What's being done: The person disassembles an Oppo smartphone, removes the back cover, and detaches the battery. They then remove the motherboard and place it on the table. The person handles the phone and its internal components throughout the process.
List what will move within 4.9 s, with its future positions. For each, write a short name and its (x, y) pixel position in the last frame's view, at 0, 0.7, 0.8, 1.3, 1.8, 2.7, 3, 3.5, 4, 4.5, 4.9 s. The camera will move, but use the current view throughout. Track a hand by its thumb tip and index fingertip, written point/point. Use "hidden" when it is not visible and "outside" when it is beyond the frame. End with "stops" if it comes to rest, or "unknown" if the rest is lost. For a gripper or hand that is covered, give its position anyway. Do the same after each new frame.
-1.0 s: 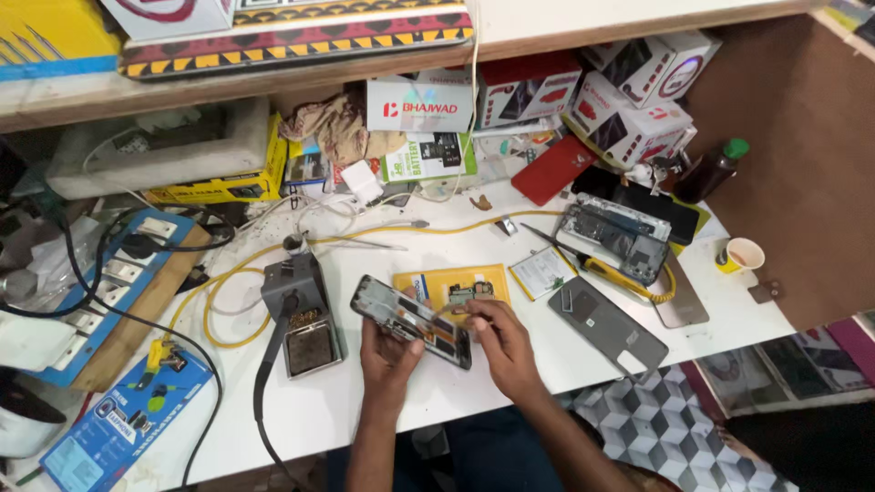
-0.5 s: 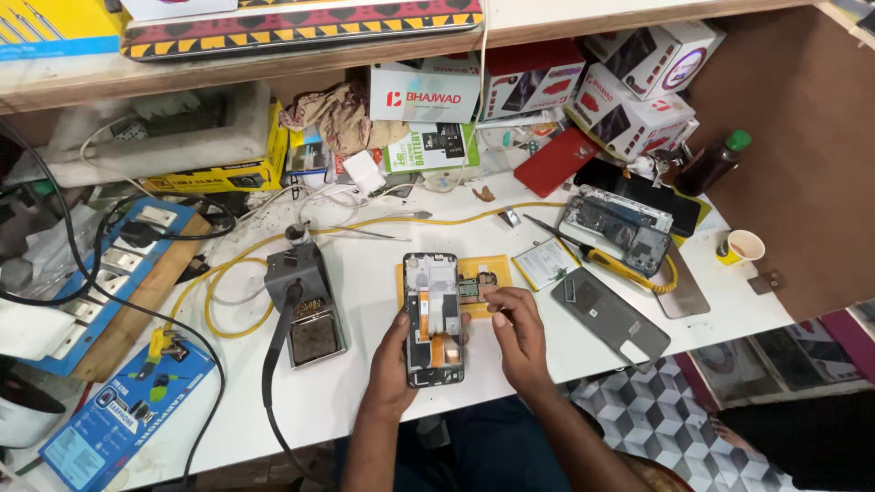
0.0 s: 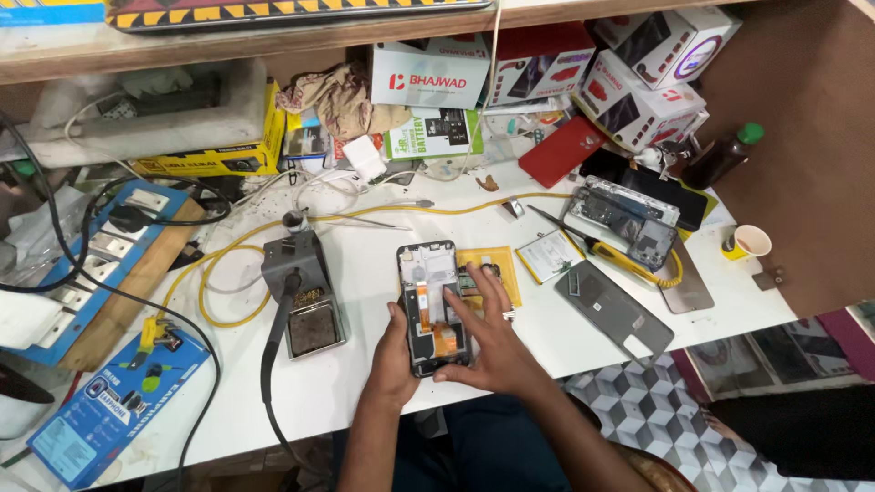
opened smartphone frame with orange flex cables: (433, 307) (438, 313) (437, 313) (451, 320) (452, 322) (411, 301) (411, 300) (426, 304) (430, 309) (444, 315) (449, 319)
small phone motherboard: (474, 280) (474, 280) (474, 280) (474, 280) (474, 280) (474, 280) (474, 280) (474, 277) (498, 273) (526, 269) (518, 230)
left hand: (390, 307)/(432, 294) (433, 323)/(437, 293) (436, 325)/(436, 293) (452, 339)/(456, 305) (453, 341)/(458, 306) (419, 320)/(410, 290) (416, 316)/(406, 283) (428, 321)/(419, 282) (426, 328)/(426, 281) (444, 331)/(429, 280) (448, 337)/(433, 279)
right hand: (436, 381)/(446, 293) (466, 355)/(433, 343) (469, 354)/(433, 346) (496, 298)/(498, 262) (488, 302)/(487, 298) (530, 287)/(521, 288) (535, 289)/(534, 287) (487, 293)/(481, 257) (495, 277)/(496, 267) (514, 273)/(514, 263) (511, 240)/(498, 232)

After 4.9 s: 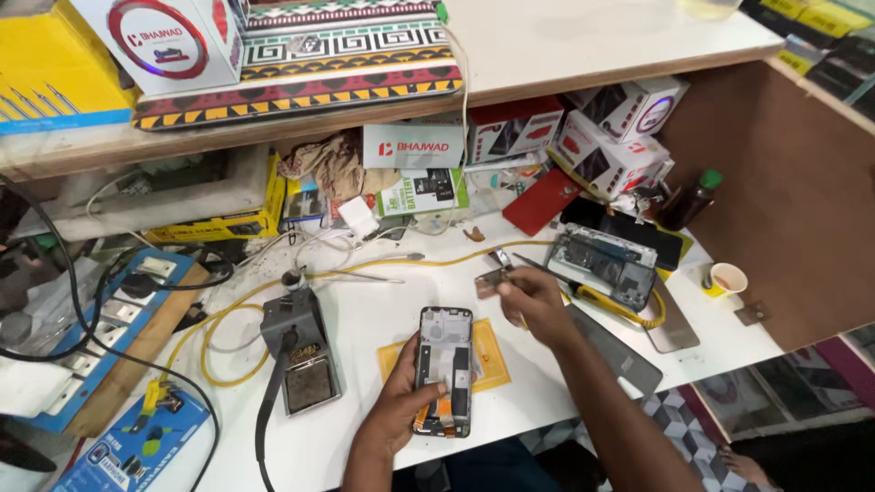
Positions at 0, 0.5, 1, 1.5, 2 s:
small phone motherboard: (494, 283) (453, 293) (442, 323) stops
left hand: (444, 389)/(428, 332) (446, 386)/(428, 331) (447, 389)/(431, 330) (446, 393)/(427, 332) (427, 343)/(433, 322)
right hand: (498, 290)/(486, 283) (459, 302)/(457, 261) (447, 322)/(436, 302) (448, 330)/(434, 311) (441, 327)/(435, 305)

